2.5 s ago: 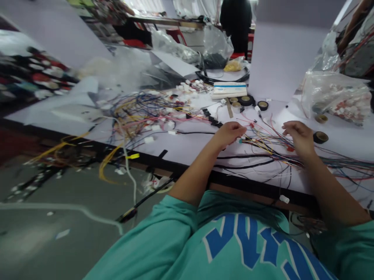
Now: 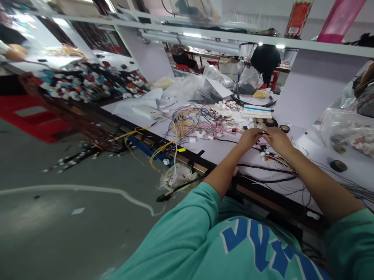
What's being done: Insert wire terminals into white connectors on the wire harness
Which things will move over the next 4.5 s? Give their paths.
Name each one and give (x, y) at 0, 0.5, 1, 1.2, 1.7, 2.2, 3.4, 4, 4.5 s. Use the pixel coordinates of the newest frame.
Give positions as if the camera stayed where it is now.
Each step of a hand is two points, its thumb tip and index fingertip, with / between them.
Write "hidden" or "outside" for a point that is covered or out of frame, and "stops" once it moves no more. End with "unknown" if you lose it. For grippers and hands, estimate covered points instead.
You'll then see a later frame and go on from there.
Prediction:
multicolored wire harness: (290, 166) (290, 166) (290, 166) (290, 166) (290, 166) (290, 166) (301, 171) (300, 171) (298, 169)
pink wire with black connector: (261, 132) (266, 126) (309, 131) (307, 137) (332, 152) (312, 160) (327, 170) stops
left hand: (260, 136)/(263, 134) (230, 128)/(232, 129) (237, 120)/(236, 122) (283, 136)/(283, 146) (273, 125)/(279, 129) (295, 143)/(295, 149) (267, 154)/(264, 153) (268, 151)/(267, 151) (269, 151)/(267, 151)
right hand: (262, 136)/(258, 130) (281, 125)/(278, 125) (347, 137)/(351, 138) (333, 141)/(333, 139) outside (307, 159)/(310, 146) (297, 165)/(295, 166) (293, 163)/(292, 166) (286, 160)/(287, 162)

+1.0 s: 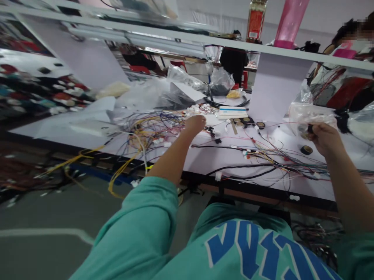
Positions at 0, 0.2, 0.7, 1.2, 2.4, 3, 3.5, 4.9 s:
pink wire with black connector: (280, 124) (279, 130) (300, 140) (286, 150) (299, 155) (295, 155) (297, 155) (290, 158)
left hand: (214, 123)/(214, 124) (260, 132)/(261, 141) (249, 123)/(255, 126) (270, 137)/(271, 142) (248, 151)/(245, 151) (249, 148)/(248, 148) (249, 148)/(248, 148) (255, 154)/(253, 153)
right hand: (308, 125)/(311, 125) (298, 130)/(298, 129) (339, 150)/(340, 152) (282, 149)/(283, 138) (276, 156)/(274, 157) (272, 155)/(272, 157) (266, 153)/(267, 155) (261, 158)/(261, 161)

